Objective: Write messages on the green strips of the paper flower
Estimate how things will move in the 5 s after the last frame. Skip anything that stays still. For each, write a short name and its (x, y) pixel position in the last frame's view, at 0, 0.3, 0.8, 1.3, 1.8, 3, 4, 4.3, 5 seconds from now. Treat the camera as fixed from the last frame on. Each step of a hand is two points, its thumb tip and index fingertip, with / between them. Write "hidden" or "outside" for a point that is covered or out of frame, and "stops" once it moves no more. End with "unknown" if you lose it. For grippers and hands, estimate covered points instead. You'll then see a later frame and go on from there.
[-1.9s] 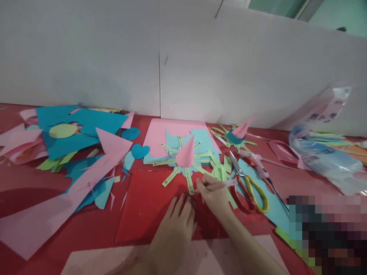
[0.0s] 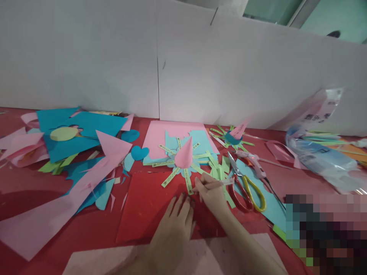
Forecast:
pale pink pen: (214, 185) (214, 185) (214, 185) (214, 185) (237, 180) (244, 179) (231, 184) (223, 180) (219, 178)
left hand: (192, 217)/(193, 206) (192, 217)/(193, 205) (192, 218)/(193, 205) (192, 217)/(193, 204) (186, 180)/(188, 175) (194, 140)/(194, 142) (190, 203)/(193, 190) (189, 205)/(192, 191) (189, 207)/(192, 191)
right hand: (196, 179)/(204, 190) (195, 179)/(205, 189) (197, 179)/(205, 189) (196, 181)/(205, 190) (222, 168)/(227, 182) (226, 167)/(230, 179) (215, 169)/(218, 182) (209, 166)/(208, 176) (203, 165)/(204, 176)

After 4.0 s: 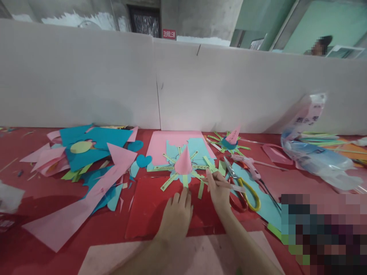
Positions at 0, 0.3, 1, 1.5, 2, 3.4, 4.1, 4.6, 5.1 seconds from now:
pale pink pen: (222, 184) (216, 181) (213, 179) (207, 179) (205, 179) stops
right hand: (208, 172)/(211, 184) (203, 169)/(203, 179) (198, 169)/(200, 179) (194, 171)/(196, 178) (190, 172)/(195, 179) stops

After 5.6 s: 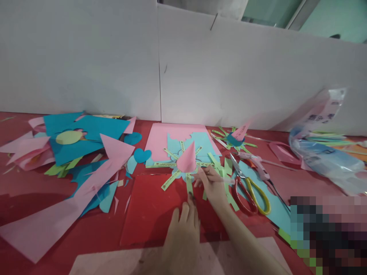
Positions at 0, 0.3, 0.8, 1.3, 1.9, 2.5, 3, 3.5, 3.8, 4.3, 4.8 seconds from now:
left hand: (194, 222)/(195, 207) (193, 221)/(195, 204) (193, 222)/(195, 205) (198, 220)/(195, 205) (208, 225)/(196, 198) (207, 223)/(196, 199) (207, 223)/(196, 199) (206, 223)/(196, 200) stops
right hand: (199, 169)/(199, 180) (196, 173)/(202, 183) (195, 174)/(202, 184) (199, 172)/(204, 182) (201, 171)/(203, 182) (195, 173)/(201, 184) (195, 174)/(202, 184) (198, 171)/(201, 183) (193, 176)/(201, 186) (194, 177)/(203, 186) (198, 174)/(206, 187)

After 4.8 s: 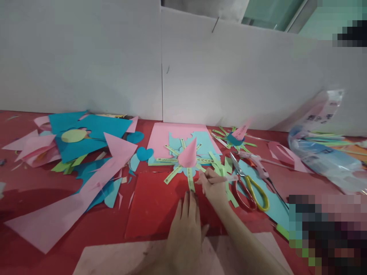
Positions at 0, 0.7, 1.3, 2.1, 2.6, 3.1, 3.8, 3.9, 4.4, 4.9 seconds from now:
left hand: (205, 220)/(197, 199) (204, 220)/(198, 204) (204, 220)/(198, 206) (204, 220)/(198, 208) (204, 219)/(198, 205) (205, 219)/(198, 207) (205, 220)/(198, 204) stops
right hand: (199, 171)/(206, 184) (201, 175)/(206, 187) (198, 179)/(206, 190) stops

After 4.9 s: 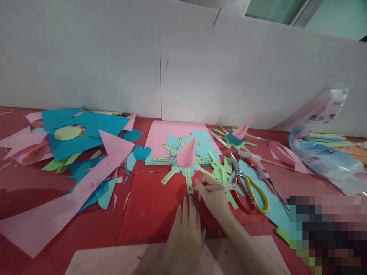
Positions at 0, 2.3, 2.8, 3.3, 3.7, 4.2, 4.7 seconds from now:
pale pink pen: (214, 187) (261, 179) (253, 178) (241, 183) (227, 177) (224, 174) (210, 172)
left hand: (204, 222)/(197, 205) (197, 132)/(194, 136) (198, 137)/(196, 137) (192, 198)/(195, 183) (194, 203)/(191, 184) (195, 204)/(190, 186) (195, 204)/(191, 188)
right hand: (197, 180)/(205, 191) (242, 166)/(243, 178) (238, 167)/(236, 177) (222, 170)/(222, 178) (215, 169)/(213, 170) (210, 166)/(208, 174) (196, 168)/(196, 176)

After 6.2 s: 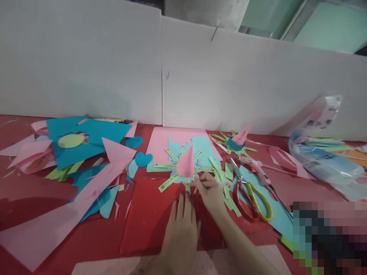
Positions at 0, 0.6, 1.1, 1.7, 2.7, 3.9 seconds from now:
pale pink pen: (211, 183) (215, 185) (212, 184) (210, 183) (212, 191) (239, 185)
right hand: (196, 177)/(201, 187) (200, 176)/(203, 186) (198, 175)/(202, 188) (196, 176)/(202, 188) (206, 171)/(201, 168) (231, 166)/(224, 156)

